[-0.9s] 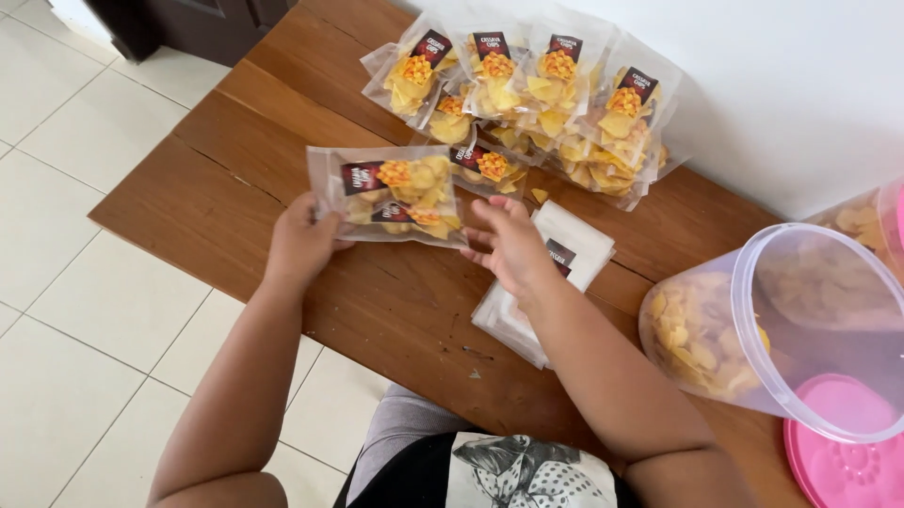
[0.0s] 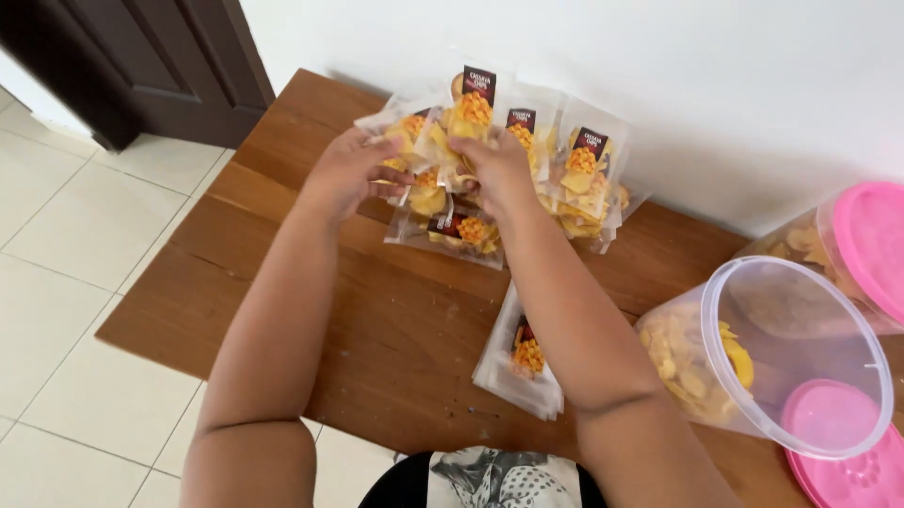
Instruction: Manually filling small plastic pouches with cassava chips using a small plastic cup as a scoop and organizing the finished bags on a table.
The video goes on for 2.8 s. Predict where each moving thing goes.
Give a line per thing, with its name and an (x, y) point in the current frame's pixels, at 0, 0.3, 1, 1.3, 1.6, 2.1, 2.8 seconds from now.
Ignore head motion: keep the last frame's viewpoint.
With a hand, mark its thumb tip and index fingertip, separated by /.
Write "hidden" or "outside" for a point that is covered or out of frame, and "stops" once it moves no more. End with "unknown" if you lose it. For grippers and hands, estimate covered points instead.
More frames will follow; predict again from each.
filled cassava chip pouch: (472, 116) (457, 115) (429, 124) (422, 127) (414, 130) (419, 122) (430, 130)
filled cassava chip pouch: (407, 130) (407, 130) (350, 116) (330, 116) stops
left hand: (401, 142)/(394, 134) (412, 144)/(372, 145) (361, 135)/(349, 120) (357, 127)/(347, 113) (413, 144)/(400, 127) (390, 159)/(419, 133) (525, 254)/(509, 256)
right hand: (452, 136)/(485, 129) (454, 125)/(489, 101) (405, 145)/(449, 122) (442, 155)/(459, 128) (453, 216)/(459, 176) (431, 205)/(438, 179) (534, 356)/(539, 335)

